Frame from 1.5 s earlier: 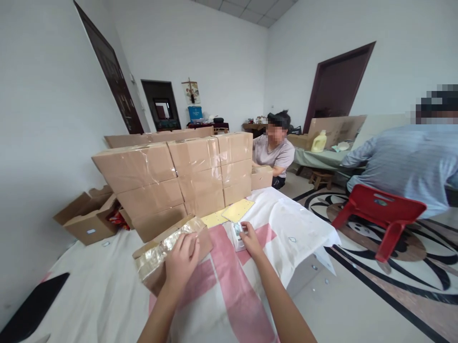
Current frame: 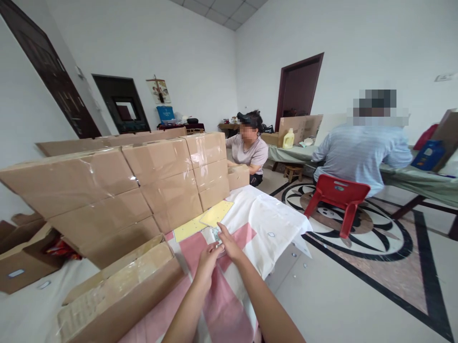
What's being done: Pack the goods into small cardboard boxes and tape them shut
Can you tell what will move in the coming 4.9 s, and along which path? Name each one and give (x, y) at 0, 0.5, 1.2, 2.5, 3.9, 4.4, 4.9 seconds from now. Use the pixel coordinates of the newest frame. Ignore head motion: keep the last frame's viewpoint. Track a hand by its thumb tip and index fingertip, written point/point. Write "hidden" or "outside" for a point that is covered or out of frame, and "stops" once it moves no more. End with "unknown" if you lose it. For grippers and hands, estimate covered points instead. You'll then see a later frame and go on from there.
left hand: (223, 243)/(219, 244) (218, 235)/(214, 240) (218, 240)/(218, 244) (213, 249)/(219, 245) (209, 240)/(212, 242) (209, 241)/(211, 243) (220, 252)/(215, 241)
right hand: (218, 233)/(216, 225) (219, 229)/(213, 225) (218, 236)/(219, 236) (218, 246)/(220, 259) (220, 245)/(225, 250) (220, 245)/(220, 251) (219, 246)/(217, 250)

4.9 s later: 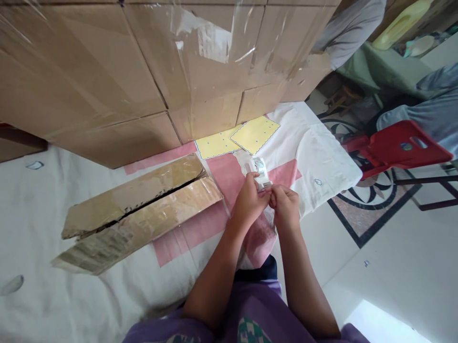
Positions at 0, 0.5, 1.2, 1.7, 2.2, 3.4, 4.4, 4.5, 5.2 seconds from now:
small cardboard box with glossy old tape: (142, 212) (142, 212) (142, 212) (142, 212) (142, 212) (142, 212) (160, 216) (161, 211) (174, 195)
left hand: (268, 192)/(261, 176) (266, 191)/(261, 164) (263, 190)/(271, 174) (264, 191)/(272, 176) (264, 190)/(272, 177) (254, 256)/(250, 248) (107, 239)/(97, 215) (111, 236)/(116, 211) (114, 233)/(117, 207)
right hand: (272, 188)/(268, 192) (271, 195)/(269, 202) (271, 197)/(268, 203) (270, 196)/(266, 204) (269, 194)/(268, 205) (267, 258)/(260, 239) (143, 288)/(166, 279) (135, 261)/(158, 258) (135, 210)/(144, 208)

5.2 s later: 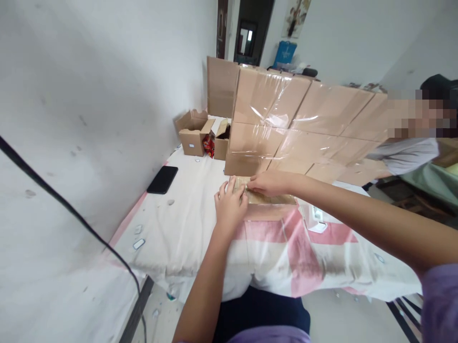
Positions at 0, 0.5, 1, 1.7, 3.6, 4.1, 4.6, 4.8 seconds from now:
small cardboard box with glossy old tape: (261, 198) (264, 200) (260, 202) (261, 202) (263, 191) (266, 188) (265, 188) (262, 197)
left hand: (243, 195)/(246, 186) (253, 202)/(256, 197) (256, 205)/(258, 201) (256, 208)/(261, 202) (265, 197)/(265, 189) (266, 195)/(266, 187) (258, 198)/(264, 188) (254, 201)/(264, 194)
right hand: (255, 190)/(255, 193) (255, 189)/(254, 192) (257, 190)/(255, 190) (256, 191)/(259, 181) unknown

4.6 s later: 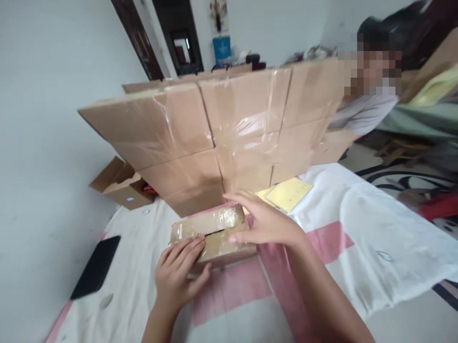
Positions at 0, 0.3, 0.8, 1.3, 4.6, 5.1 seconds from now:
small cardboard box with glossy old tape: (213, 236) (217, 248) (412, 253) (328, 181) stops
small brown cardboard box with notched flaps: (123, 185) (123, 185) (123, 185) (123, 185) (233, 254) (236, 254)
red snack packet: (148, 189) (148, 189) (148, 189) (148, 189) (218, 247) (210, 253)
left hand: (205, 260)/(206, 245) (201, 267)/(207, 254) (179, 279)/(170, 275) (140, 219)/(121, 215) (195, 227)/(207, 238) (198, 222)/(202, 235)
right hand: (228, 251)/(220, 203) (252, 293)/(244, 221) (436, 286)/outside unknown

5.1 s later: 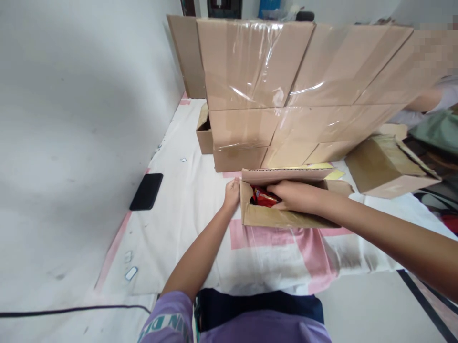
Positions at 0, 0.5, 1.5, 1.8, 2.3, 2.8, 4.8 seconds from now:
small brown cardboard box with notched flaps: (290, 202) (292, 201) (291, 214) (293, 223) (290, 208) (291, 209) (272, 202)
red snack packet: (265, 197) (265, 201) (279, 210) (279, 210) (279, 210) (279, 210) hidden
left hand: (240, 177)/(241, 189) (230, 176)/(241, 186) (238, 178)/(240, 188) (229, 174)/(230, 178) (219, 174)/(221, 170) (220, 174)/(222, 175) (312, 234)/(316, 226)
right hand: (271, 206)/(271, 201) (270, 197)/(272, 200) (278, 239)/(271, 242) (283, 250)/(272, 250) (281, 233)/(271, 233) (289, 240)/(277, 237) (328, 212)/(332, 198)

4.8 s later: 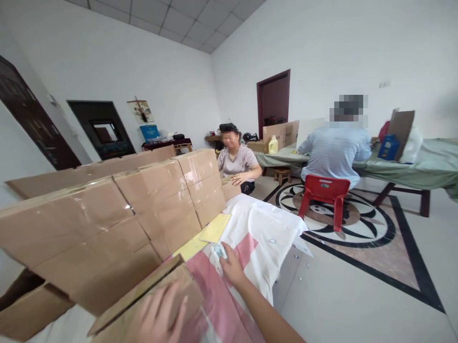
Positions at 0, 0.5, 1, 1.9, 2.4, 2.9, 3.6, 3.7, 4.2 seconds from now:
small brown cardboard box with notched flaps: (147, 305) (152, 312) (152, 312) (152, 312) (152, 312) (153, 305) (158, 299) stops
left hand: (187, 306)/(192, 292) (230, 273)/(220, 261) (220, 249)/(223, 256) (234, 275)/(234, 283) (206, 294)/(209, 296) (133, 316)/(135, 292) (147, 319)/(145, 299) stops
right hand: (221, 259)/(220, 244) (225, 242)/(220, 237) (221, 240)/(216, 244) (221, 239)/(217, 243) (205, 293)/(208, 296) (141, 303)/(148, 302) (142, 293)/(146, 294) (141, 292)/(146, 293) (150, 282)/(147, 275)

